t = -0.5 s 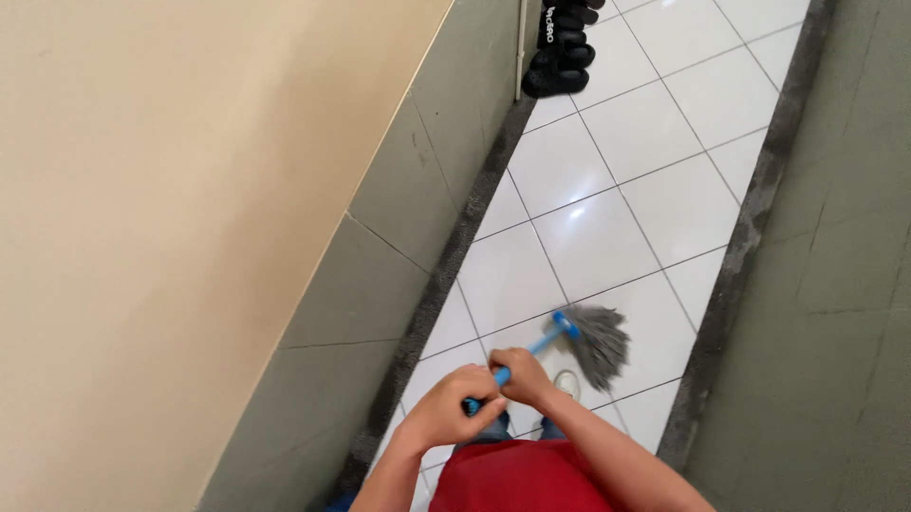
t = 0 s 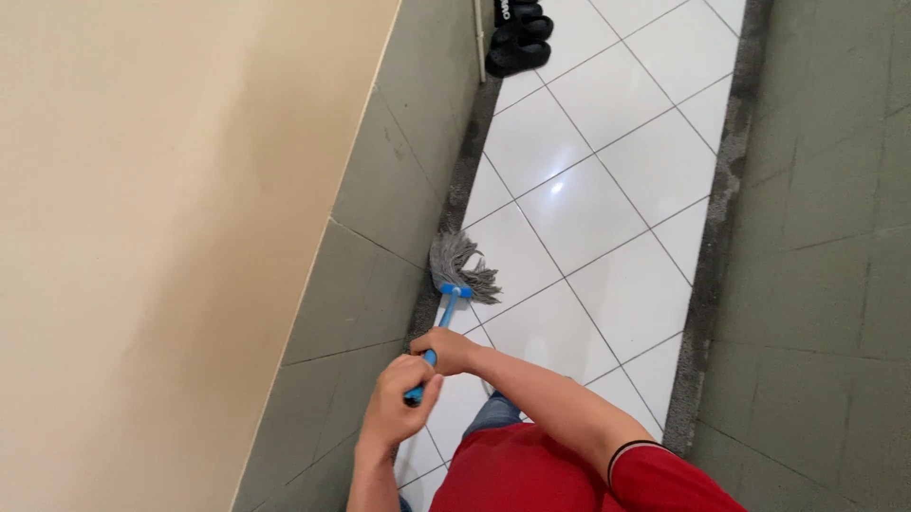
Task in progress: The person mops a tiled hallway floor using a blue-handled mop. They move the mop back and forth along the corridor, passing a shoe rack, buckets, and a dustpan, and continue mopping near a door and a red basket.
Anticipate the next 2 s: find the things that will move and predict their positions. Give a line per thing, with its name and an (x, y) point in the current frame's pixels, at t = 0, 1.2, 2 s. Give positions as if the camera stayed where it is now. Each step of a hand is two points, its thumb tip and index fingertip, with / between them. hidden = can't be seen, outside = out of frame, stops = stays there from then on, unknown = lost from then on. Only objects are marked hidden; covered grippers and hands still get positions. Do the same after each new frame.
blue-handled string mop: (448, 310) (689, 423) (434, 386)
left hand: (441, 375)/(425, 396) (606, 444)/(595, 451) (396, 459)/(384, 469)
right hand: (424, 365)/(424, 365) (595, 427)/(593, 424) (396, 426)/(403, 423)

